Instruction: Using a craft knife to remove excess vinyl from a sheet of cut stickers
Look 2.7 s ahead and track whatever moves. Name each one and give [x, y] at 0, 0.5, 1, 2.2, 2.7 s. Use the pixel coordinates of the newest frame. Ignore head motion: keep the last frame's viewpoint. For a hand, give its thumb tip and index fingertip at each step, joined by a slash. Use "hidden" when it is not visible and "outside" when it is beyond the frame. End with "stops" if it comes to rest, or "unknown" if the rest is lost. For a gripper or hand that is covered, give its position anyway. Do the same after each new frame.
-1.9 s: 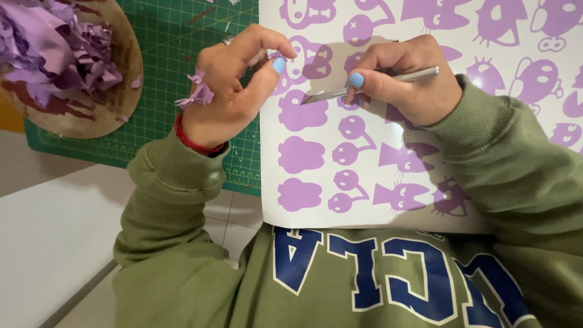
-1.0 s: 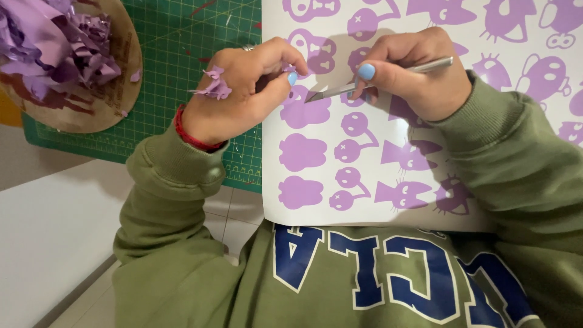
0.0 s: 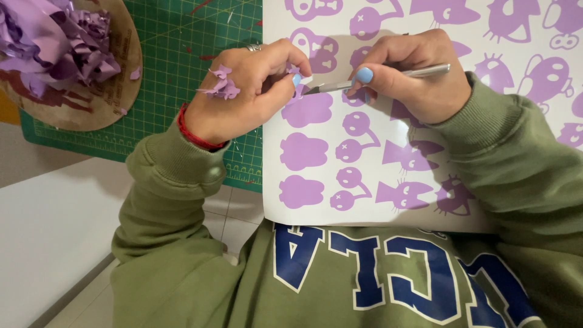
small purple vinyl scrap: [292, 70] [296, 77] [281, 75] hidden hidden
left hand: [287, 78]/[301, 78] [290, 82]/[307, 80] [270, 76]/[300, 76] [251, 129]/[291, 111] [256, 123]/[288, 107]
right hand: [358, 70]/[354, 83] [352, 72]/[350, 85] [352, 72]/[352, 86] [368, 62]/[363, 83] [362, 66]/[357, 88]

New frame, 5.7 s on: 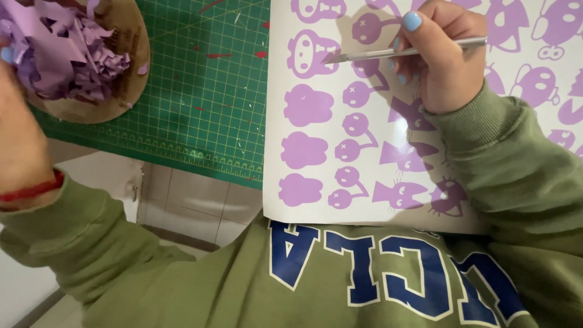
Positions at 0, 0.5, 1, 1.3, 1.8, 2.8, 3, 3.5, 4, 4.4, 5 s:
silver craft knife: [404, 52] [401, 54] [399, 54] [400, 56] [398, 52] [394, 76] [393, 72] [386, 74] [382, 73] stops
right hand: [407, 14]/[402, 49] [398, 17]/[395, 50] [396, 17]/[391, 50] [395, 18]/[391, 53] [395, 23]/[388, 51] [389, 42]/[384, 71] [391, 40]/[390, 68] [380, 42]/[377, 70] [376, 41]/[373, 70] [375, 40]/[371, 68] [374, 39]/[370, 66]

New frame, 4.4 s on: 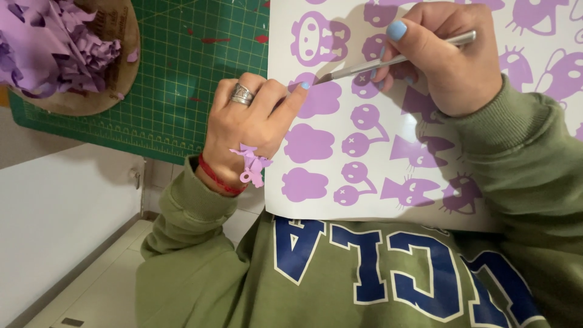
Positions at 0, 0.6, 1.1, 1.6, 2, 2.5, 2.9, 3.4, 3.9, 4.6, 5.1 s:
left hand: [289, 83]/[304, 86] [290, 79]/[303, 86] [287, 79]/[303, 88] [288, 81]/[306, 87] [284, 83]/[300, 79] [290, 86]/[302, 89] [285, 87]/[305, 84] [275, 92]/[306, 87] [291, 85]/[296, 83] [294, 68]/[289, 79] [298, 66]/[281, 82]
right hand: [388, 24]/[383, 56] [387, 23]/[381, 54] [386, 26]/[379, 54] [385, 27]/[377, 57] [383, 31]/[378, 62] [389, 24]/[381, 59] [382, 34]/[378, 64] [383, 34]/[380, 67] [395, 24]/[390, 59] [395, 29]/[390, 62] [400, 26]/[398, 61]

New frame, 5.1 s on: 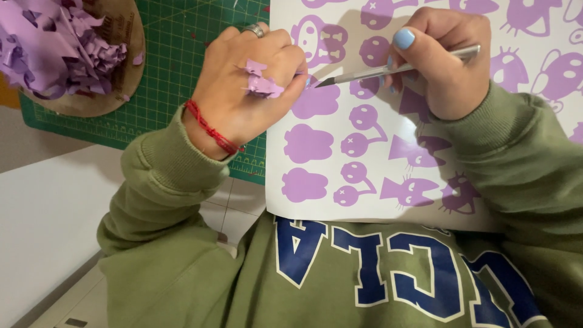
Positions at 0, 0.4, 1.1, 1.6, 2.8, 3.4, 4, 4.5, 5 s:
silver craft knife: [397, 68] [387, 70] [394, 67] [391, 69] [432, 37] [449, 88] [444, 82] [443, 92] [437, 105]
oval purple vinyl cutout with eye holes: [305, 97] [305, 99] [303, 98] [304, 112] [302, 63] [351, 61] [353, 75] [360, 79] [349, 68]
left hand: [297, 69]/[281, 84] [291, 65]/[275, 86] [292, 73]/[284, 87] [289, 115]/[295, 113] [274, 76]/[279, 64] [315, 74]/[330, 66] [331, 79]/[347, 71] [348, 83]/[346, 90] [315, 73]/[322, 70]
right hand: [395, 29]/[394, 62] [384, 36]/[382, 65] [394, 26]/[390, 63] [390, 33]/[388, 65] outside/[441, 34] [382, 76]/[370, 70] [377, 70]/[370, 67] [372, 78]/[372, 81] [358, 98]/[356, 102]

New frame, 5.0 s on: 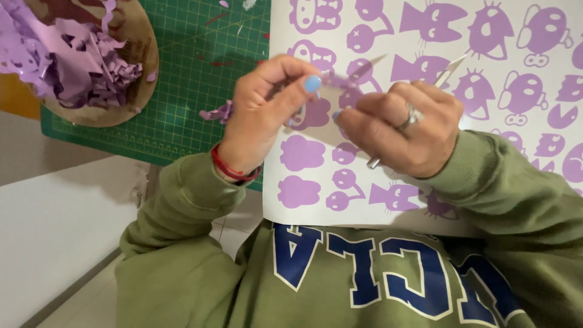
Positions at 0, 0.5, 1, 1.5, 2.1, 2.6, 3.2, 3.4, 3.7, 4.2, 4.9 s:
silver craft knife: [417, 111] [373, 95] [333, 89] [348, 82] [351, 74] [348, 65] [396, 78] [431, 75] [408, 61] [372, 101] [368, 105]
oval purple vinyl cutout with eye holes: [341, 80] [266, 42] [260, 42] [262, 42] [261, 43] [258, 42] [265, 45] [279, 52] [302, 78] [276, 66] [279, 64]
left hand: [312, 84]/[317, 81] [303, 131]/[262, 71] [307, 130]/[261, 70] [306, 133]/[259, 70] [306, 133]/[258, 71] [305, 133]/[258, 70] [303, 127]/[260, 79] [303, 128]/[270, 87] [303, 123]/[296, 99] [306, 131]/[278, 95] [306, 132]/[281, 94]
right hand: [349, 107]/[348, 110] [336, 104]/[334, 105] [312, 97]/[303, 92] [308, 95]/[304, 92] [302, 83]/[315, 91] [310, 77]/[315, 85] [371, 55]/[362, 57] [481, 27]/[422, 71] [455, 27]/[397, 58] [367, 84]/[365, 97] [359, 94]/[353, 104]

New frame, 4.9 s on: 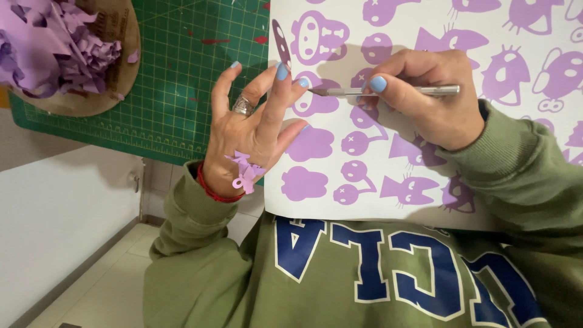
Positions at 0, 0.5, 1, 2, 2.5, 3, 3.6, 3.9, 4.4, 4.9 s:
oval purple vinyl cutout with eye holes: [281, 42] [287, 45] [271, 38] [272, 35] [270, 32] [269, 30] stops
left hand: [311, 119]/[284, 80] [310, 117]/[291, 82] [311, 118]/[277, 76] [311, 117]/[274, 75] [310, 118]/[273, 73] stops

